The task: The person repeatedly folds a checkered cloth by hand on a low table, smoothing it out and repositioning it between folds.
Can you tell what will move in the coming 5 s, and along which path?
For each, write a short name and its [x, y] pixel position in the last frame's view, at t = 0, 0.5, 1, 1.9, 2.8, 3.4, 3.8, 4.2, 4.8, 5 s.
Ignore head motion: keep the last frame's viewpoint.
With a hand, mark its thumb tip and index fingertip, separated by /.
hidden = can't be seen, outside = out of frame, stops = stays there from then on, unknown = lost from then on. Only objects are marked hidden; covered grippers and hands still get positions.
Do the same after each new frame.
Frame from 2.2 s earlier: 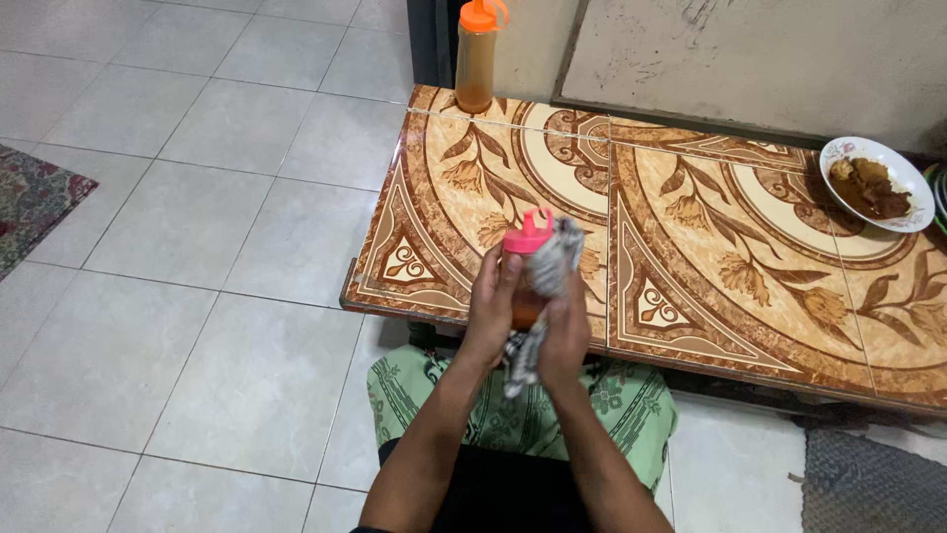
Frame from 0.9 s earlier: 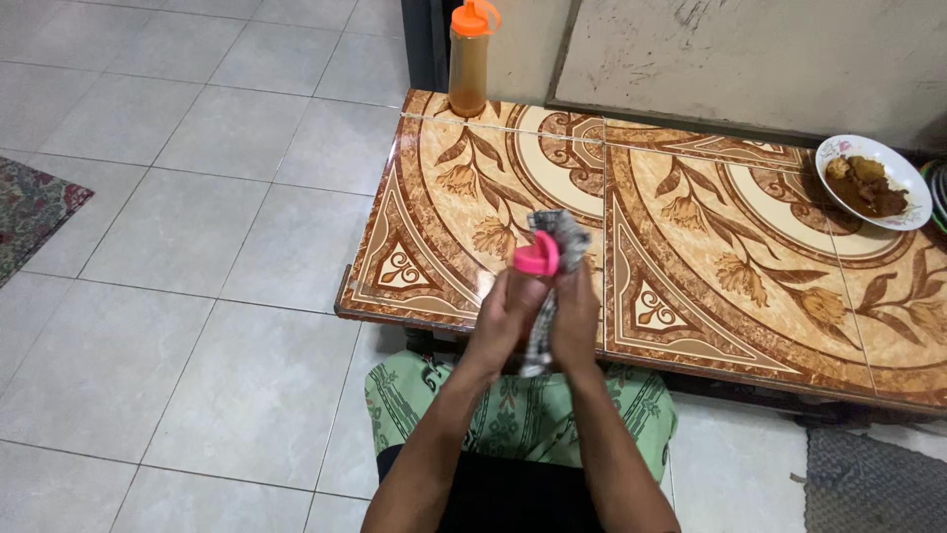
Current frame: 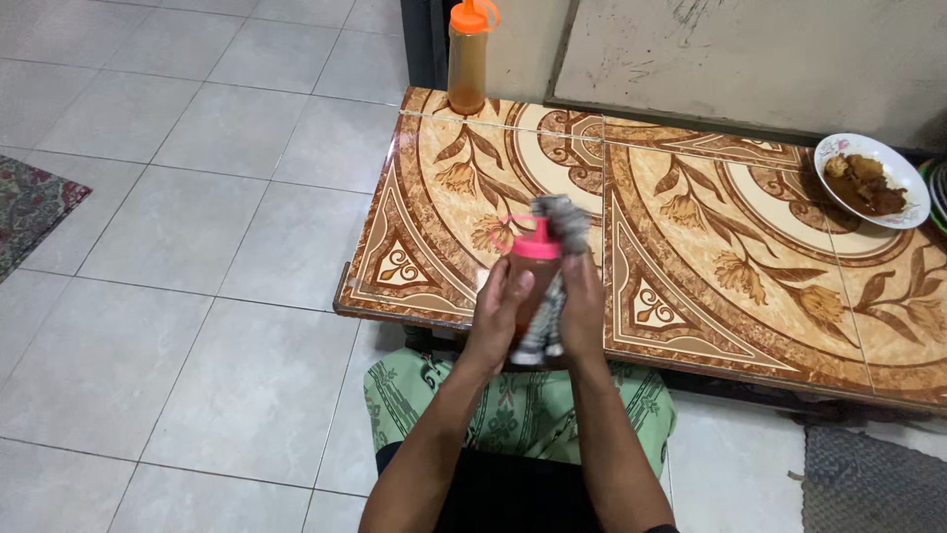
sauce bottle with pink lid: [533, 277] [527, 281] [540, 270] [550, 316] [582, 276] [572, 271] [551, 263] [559, 269] [524, 259] [540, 274]
checkered cloth: [553, 281] [545, 293] [547, 341] [572, 302] [611, 278] [601, 298] [558, 293] [580, 281] [544, 296] [559, 301]
left hand: [526, 277]/[527, 255] [545, 288]/[526, 257] [562, 289]/[528, 246] [547, 321]/[547, 277] [581, 294]/[586, 255] [599, 290]/[562, 239] [556, 263]/[540, 236] [560, 265]/[540, 240] [529, 255]/[519, 242] [538, 264]/[538, 248]
right hand: [567, 260]/[559, 224] [557, 265]/[550, 229] [574, 310]/[544, 300] [573, 289]/[574, 259] [622, 283]/[633, 255] [609, 277]/[611, 262] [571, 303]/[591, 250] [604, 267]/[585, 241] [549, 293]/[558, 262] [583, 264]/[555, 261]

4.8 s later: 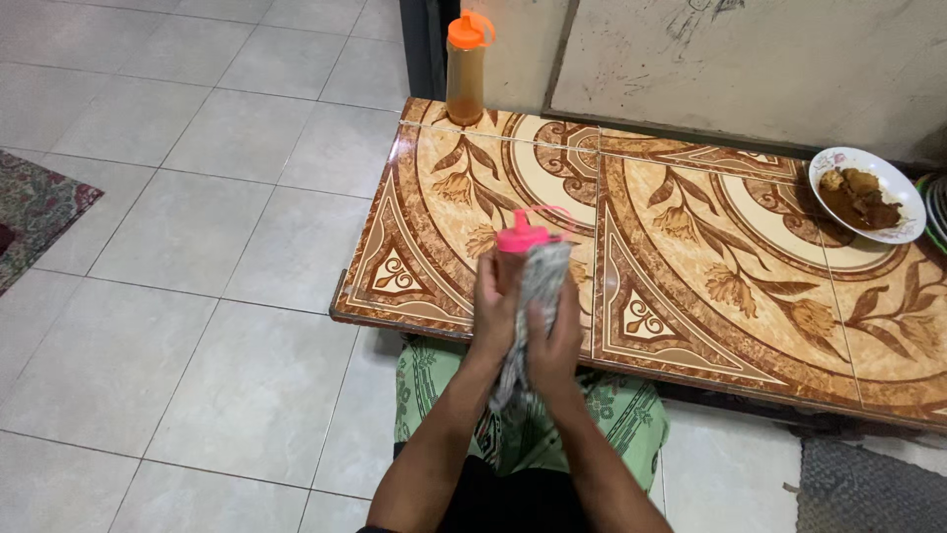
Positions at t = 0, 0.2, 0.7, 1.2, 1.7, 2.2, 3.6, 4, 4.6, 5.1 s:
sauce bottle with pink lid: [516, 266] [533, 282] [528, 268] [522, 218] [507, 125] [506, 93] stops
checkered cloth: [536, 303] [552, 308] [544, 340] [534, 265] [517, 169] [516, 145] [440, 135] [448, 162] [428, 230] [436, 318]
left hand: [521, 263]/[514, 249] [529, 272]/[533, 255] [541, 281]/[501, 238] [510, 240]/[504, 193] [489, 192]/[487, 162] [488, 191]/[486, 170] [406, 197]/[405, 192] [403, 194]/[404, 190] [365, 188]/[380, 202] [345, 255]/[329, 245]
right hand: [540, 301]/[551, 270] [576, 272]/[550, 268] [556, 282]/[533, 275] [516, 238]/[552, 237] [499, 149]/[532, 154] [499, 133]/[528, 134] [417, 121]/[427, 102] [421, 149]/[426, 125] [383, 234]/[376, 196] [376, 331]/[367, 302]

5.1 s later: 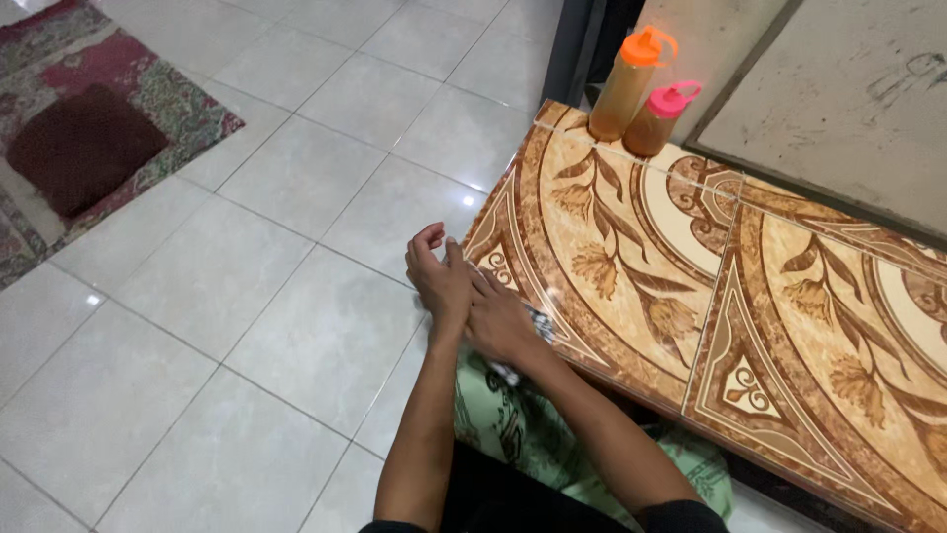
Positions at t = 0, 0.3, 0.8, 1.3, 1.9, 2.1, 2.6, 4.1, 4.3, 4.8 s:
checkered cloth: [518, 329] [531, 322] [610, 361] [619, 340] [661, 342] [697, 307] [719, 243] [704, 217] [672, 246] [618, 320]
left hand: [452, 242]/[441, 228] [458, 267]/[453, 254] [568, 296]/[568, 285] [609, 320]/[600, 292] [650, 309]/[634, 287] [674, 293]/[657, 262] [683, 255]/[665, 230] [677, 238]/[657, 214] [661, 236]/[656, 215] [597, 285]/[588, 288]
right hand: [458, 323]/[455, 291] [497, 312]/[495, 274] [571, 375]/[577, 328] [594, 321]/[615, 286] [639, 331]/[657, 303] [671, 300]/[689, 282] [691, 232]/[707, 207] [679, 206]/[693, 182] [646, 238]/[656, 213] [589, 316]/[594, 288]

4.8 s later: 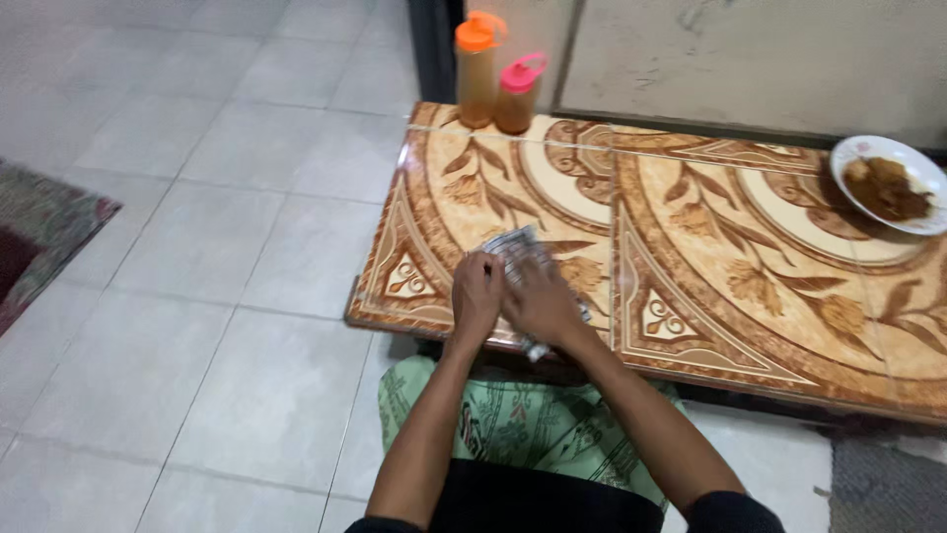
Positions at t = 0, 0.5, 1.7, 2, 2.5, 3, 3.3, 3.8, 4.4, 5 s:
checkered cloth: [530, 286] [434, 313] [597, 258] [507, 280] [418, 253] [559, 302] [595, 275] [589, 191] [577, 154] [575, 164]
left hand: [501, 260]/[495, 266] [413, 299]/[407, 286] [555, 300]/[534, 273] [490, 275]/[468, 250] [433, 273]/[417, 256] [584, 297]/[578, 274] [615, 264]/[614, 236] [632, 181]/[606, 151] [619, 138]/[592, 109] [610, 153]/[582, 127]
right hand: [501, 291]/[501, 263] [425, 349]/[410, 306] [563, 251]/[576, 219] [483, 289]/[476, 254] [403, 280]/[387, 239] [545, 336]/[541, 291] [570, 294]/[580, 248] [567, 215]/[599, 185] [552, 169]/[576, 131] [552, 192]/[562, 149]

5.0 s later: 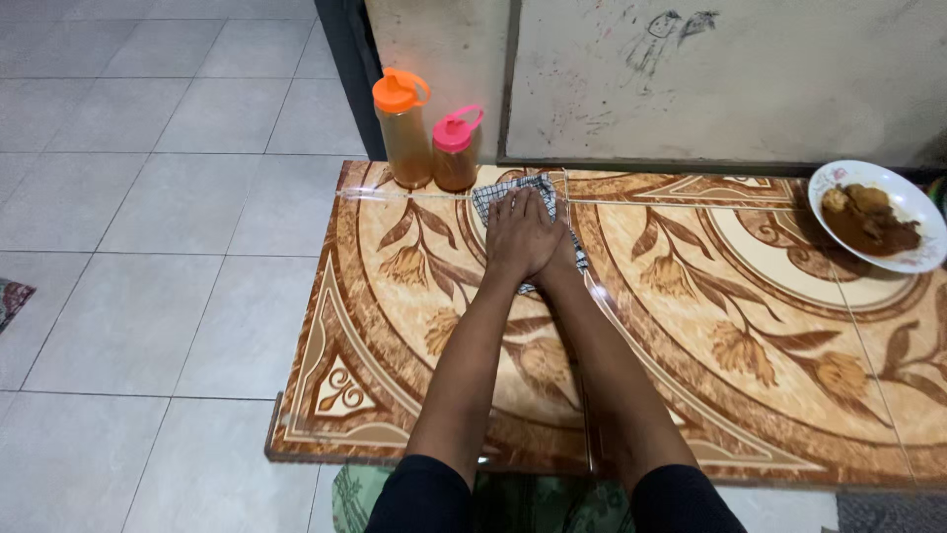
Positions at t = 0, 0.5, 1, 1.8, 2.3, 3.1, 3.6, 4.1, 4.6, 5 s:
checkered cloth: [527, 227] [525, 304] [424, 313] [423, 335] [378, 331] [599, 373] [687, 324] [626, 226] [601, 233] [670, 263]
left hand: [562, 218]/[530, 187] [486, 319]/[465, 282] [377, 310]/[351, 282] [387, 321]/[363, 280] [372, 330]/[374, 316] [586, 351]/[580, 328] [636, 322]/[623, 289] [614, 256]/[591, 225] [616, 254]/[584, 218] [621, 264]/[599, 232]
right hand: [506, 256]/[512, 209] [490, 310]/[486, 267] [386, 324]/[388, 283] [376, 345]/[365, 296] [367, 339]/[378, 302] [563, 380]/[565, 340] [650, 315]/[662, 281] [596, 220]/[607, 193] [581, 239]/[584, 206] [644, 263]/[651, 233]

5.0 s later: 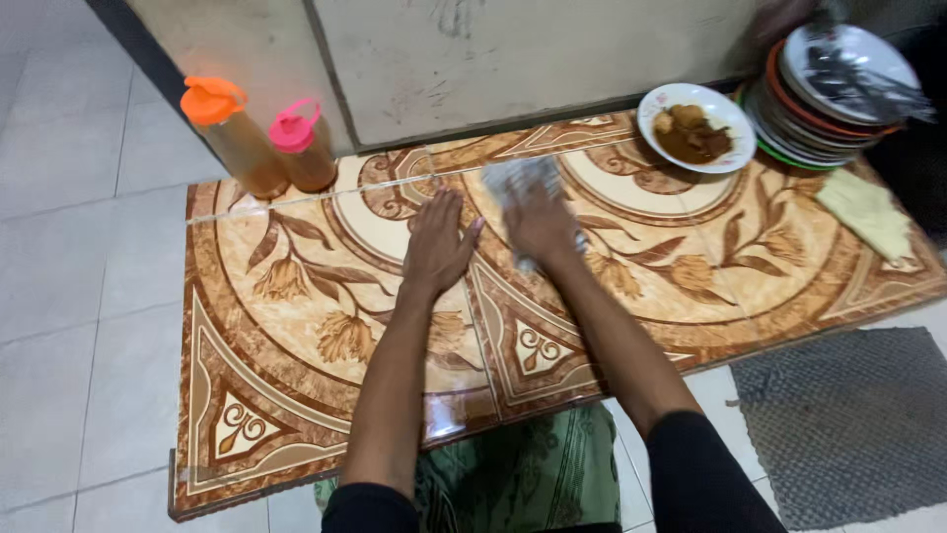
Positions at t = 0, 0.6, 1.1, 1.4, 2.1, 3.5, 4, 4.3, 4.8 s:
checkered cloth: [531, 207] [574, 268] [628, 296] [693, 304] [696, 301] [668, 266] [656, 248] [634, 237] [646, 302]
left hand: [478, 221]/[456, 194] [557, 284]/[539, 249] [594, 322]/[575, 281] [599, 327]/[578, 284] [600, 325]/[576, 283] [631, 311]/[608, 291] [615, 270]/[596, 253] [596, 244]/[581, 231] [598, 281]/[582, 264]
right hand: [507, 214]/[509, 184] [548, 270]/[554, 235] [599, 296]/[613, 257] [653, 294]/[674, 263] [665, 280]/[692, 259] [640, 273]/[636, 235] [621, 250]/[627, 213] [605, 244]/[603, 206] [622, 316]/[605, 277]

